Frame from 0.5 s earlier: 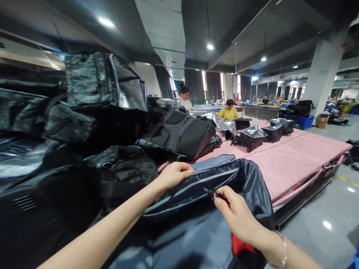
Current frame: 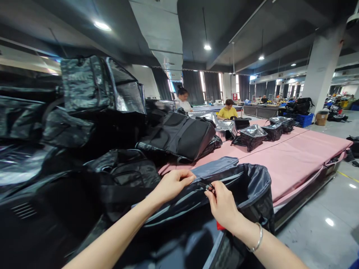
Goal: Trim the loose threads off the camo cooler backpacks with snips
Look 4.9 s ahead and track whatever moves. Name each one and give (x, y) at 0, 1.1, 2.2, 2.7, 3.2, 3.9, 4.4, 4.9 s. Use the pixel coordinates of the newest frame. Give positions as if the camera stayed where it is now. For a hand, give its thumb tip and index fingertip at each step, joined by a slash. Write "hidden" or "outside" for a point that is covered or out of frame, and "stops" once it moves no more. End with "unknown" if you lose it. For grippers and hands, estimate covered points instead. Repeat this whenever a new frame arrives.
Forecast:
camo backpack with gray lining: (191, 218) (193, 219) (195, 223) (196, 224) (198, 228) (201, 228) (202, 228) (204, 228)
black thread snips with red ribbon: (209, 188) (214, 184) (207, 191) (208, 190) (222, 196) stops
left hand: (197, 177)/(194, 184) (199, 179)/(194, 187) (200, 181)/(197, 187) (199, 181)/(197, 187) (194, 205)/(200, 202) (195, 209)/(202, 206) (207, 195)/(207, 195) (200, 193)/(200, 198)
right hand: (210, 192)/(209, 191) (215, 189)/(214, 189) (208, 195)/(209, 196) (211, 193)/(210, 197) (221, 201)/(222, 201) (219, 201)/(220, 202) (223, 201)/(222, 201) (223, 201)/(224, 206)

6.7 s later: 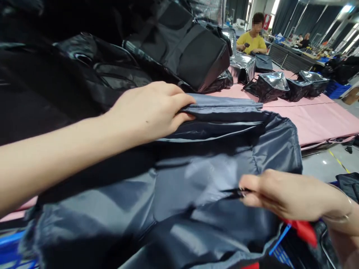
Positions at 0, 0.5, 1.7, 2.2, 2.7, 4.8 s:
camo backpack with gray lining: (171, 187) (174, 199) (180, 205) (181, 207) (179, 208) (209, 122)
black thread snips with red ribbon: (238, 193) (220, 214) (226, 199) (224, 199) (216, 204) hidden
left hand: (199, 109)/(193, 102) (206, 195)/(214, 197) (210, 205)/(212, 206) (212, 204)/(212, 207) (185, 208)/(181, 204) (193, 132)/(213, 119)
right hand: (245, 208)/(247, 210) (227, 218)/(233, 222) (229, 205)/(231, 204) (225, 205)/(227, 204) (219, 208)/(222, 207) unknown

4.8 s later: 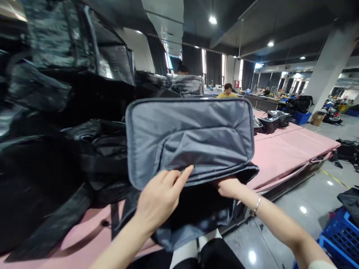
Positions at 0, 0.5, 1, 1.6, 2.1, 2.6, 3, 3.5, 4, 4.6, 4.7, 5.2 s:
camo backpack with gray lining: (190, 172) (198, 183) (198, 182) (197, 182) (193, 184) stops
black thread snips with red ribbon: hidden (231, 199) (234, 199) (235, 205) (226, 203) (225, 199) (222, 197) (222, 197) (214, 199) (209, 200) stops
left hand: (176, 184)/(193, 169) (190, 208)/(199, 195) (205, 207)/(205, 212) (201, 202)/(202, 212) (204, 205)/(200, 210) (205, 203)/(201, 208) (206, 202)/(202, 206) (204, 203)/(202, 206) (193, 206)/(196, 211) (194, 206)/(198, 209) stops

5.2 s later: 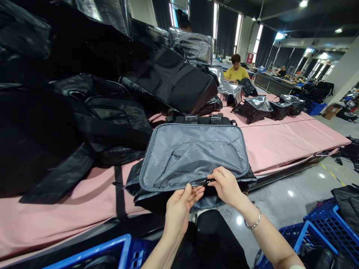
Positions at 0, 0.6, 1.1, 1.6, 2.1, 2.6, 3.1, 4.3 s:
camo backpack with gray lining: (194, 161) (190, 162) (186, 165) (192, 163) (193, 165) (196, 186) (198, 177) (194, 168)
black thread snips with red ribbon: (207, 181) (251, 169) (250, 184) (250, 185) (254, 174) (266, 186) hidden (241, 196)
left hand: (191, 184)/(196, 187) (190, 185)/(193, 191) (191, 185)/(194, 189) (191, 185)/(192, 189) (146, 189)/(140, 185) (129, 210)/(138, 210) unknown
right hand: (211, 180)/(209, 181) (250, 173)/(250, 168) (242, 181)/(242, 187) (242, 182)/(242, 188) (246, 172)/(245, 172) (255, 187)/(250, 183) (248, 173)/(247, 173) (237, 191)/(233, 190)

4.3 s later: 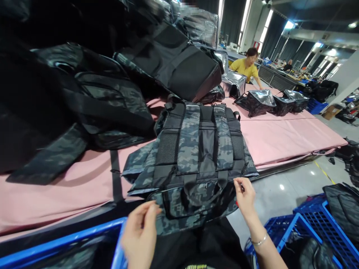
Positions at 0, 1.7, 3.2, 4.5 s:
black thread snips with red ribbon: (241, 188) (233, 187) (206, 196) (211, 192)
left hand: (160, 205)/(159, 200) (208, 181)/(210, 179) (197, 204)/(194, 198) (196, 205)/(196, 198)
right hand: (238, 184)/(234, 183) (226, 184)/(224, 182) (207, 198)/(203, 193) (210, 196)/(209, 191)

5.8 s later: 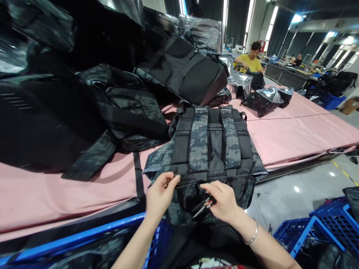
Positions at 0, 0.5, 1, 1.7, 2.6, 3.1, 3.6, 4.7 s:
camo backpack with gray lining: (209, 155) (203, 156) (202, 158) (205, 154) (195, 155) (196, 154) (204, 154) (203, 156)
black thread snips with red ribbon: (204, 205) (189, 193) (257, 175) (272, 174) (247, 192) (250, 183) (257, 176) (259, 171)
right hand: (208, 198)/(200, 187) (195, 185)/(186, 184) (256, 176)/(254, 171) (265, 170)/(266, 175) (239, 189)/(243, 187) (242, 182)/(246, 180) (251, 173)/(254, 171) (251, 166)/(246, 173)

